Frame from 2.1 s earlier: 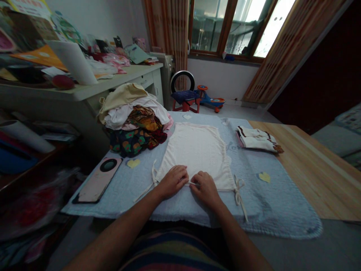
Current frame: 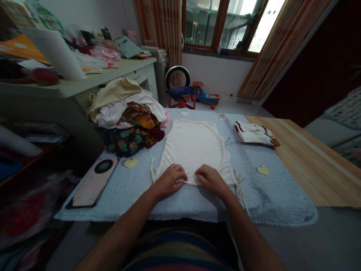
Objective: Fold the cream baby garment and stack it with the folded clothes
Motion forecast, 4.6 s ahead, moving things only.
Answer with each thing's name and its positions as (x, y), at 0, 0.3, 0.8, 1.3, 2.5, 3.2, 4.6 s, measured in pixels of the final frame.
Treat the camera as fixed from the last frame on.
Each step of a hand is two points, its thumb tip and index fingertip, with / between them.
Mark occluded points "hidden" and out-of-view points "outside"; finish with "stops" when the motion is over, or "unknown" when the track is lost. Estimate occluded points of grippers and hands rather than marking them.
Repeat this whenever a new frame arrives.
left hand: (183, 183)/(188, 182) (183, 183)/(188, 181) (183, 183)/(188, 181) (186, 182)/(189, 183) (193, 186)/(200, 186) (206, 184)/(206, 186) (208, 184)/(209, 185)
right hand: (199, 176)/(195, 177) (196, 166)/(192, 165) (198, 163)/(195, 156) (198, 162)/(198, 153) (204, 163)/(203, 155) (209, 163)/(207, 156) (220, 183)/(217, 180)

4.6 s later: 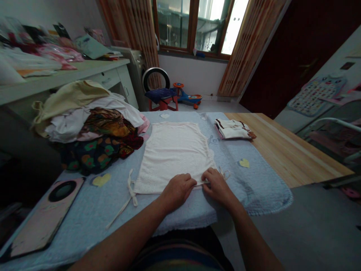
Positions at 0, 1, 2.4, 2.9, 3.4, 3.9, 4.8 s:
left hand: (193, 187)/(195, 188) (193, 192)/(198, 190) (191, 187)/(191, 170) (171, 177)/(174, 166) (168, 180)/(169, 166) (165, 168)/(165, 160) (166, 167)/(166, 156)
right hand: (206, 184)/(202, 182) (218, 183)/(213, 184) (194, 161)/(192, 155) (191, 163)/(191, 154) (191, 163)/(191, 154) (190, 164)/(192, 154) (190, 164)/(194, 154)

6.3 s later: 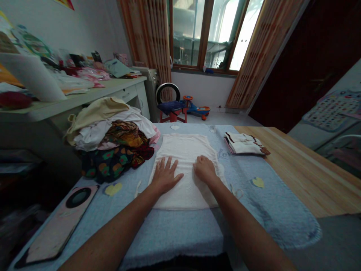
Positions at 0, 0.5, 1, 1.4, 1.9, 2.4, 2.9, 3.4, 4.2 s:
right hand: (196, 164)/(198, 161) (198, 161)/(204, 154) (199, 161)/(204, 154) (199, 162)/(204, 155) (198, 162)/(198, 157) (197, 162)/(201, 153) (195, 164)/(196, 159) (196, 163)/(201, 155) (197, 158)/(199, 155)

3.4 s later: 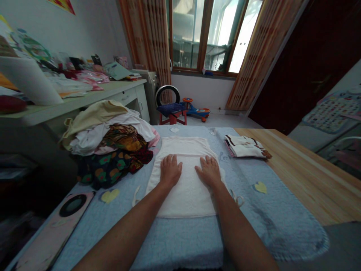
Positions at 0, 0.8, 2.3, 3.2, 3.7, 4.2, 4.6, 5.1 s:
left hand: (180, 163)/(176, 156) (176, 156)/(176, 155) (178, 159)/(179, 153) (187, 154)/(185, 151) (185, 151)/(178, 144) (183, 146)/(177, 140) (182, 147)/(179, 140) unknown
right hand: (196, 167)/(201, 158) (198, 162)/(200, 158) (196, 155)/(200, 150) (198, 154)/(197, 151) (193, 156)/(197, 149) stops

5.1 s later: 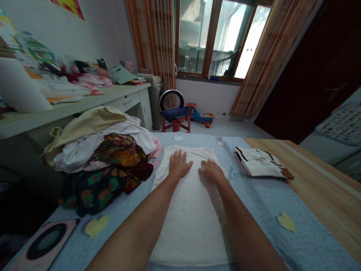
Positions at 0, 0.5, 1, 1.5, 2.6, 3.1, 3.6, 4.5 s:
right hand: (200, 169)/(202, 163) (195, 158)/(198, 153) (198, 155)/(206, 150) (195, 157)/(193, 153) (199, 156)/(206, 151) (199, 157)/(199, 155) (200, 156)/(202, 155) (200, 169)/(205, 161)

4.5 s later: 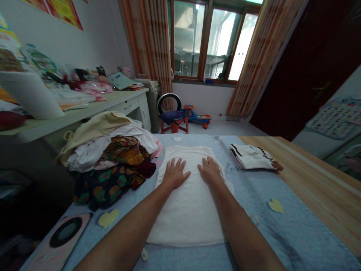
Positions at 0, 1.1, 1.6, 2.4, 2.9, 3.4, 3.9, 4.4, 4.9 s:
right hand: (199, 165)/(204, 159) (200, 165)/(204, 158) (200, 165)/(204, 158) (200, 165)/(204, 159) (200, 165)/(204, 159) (201, 165)/(204, 159) (197, 175)/(198, 166) (199, 180)/(204, 170) (206, 178)/(210, 170)

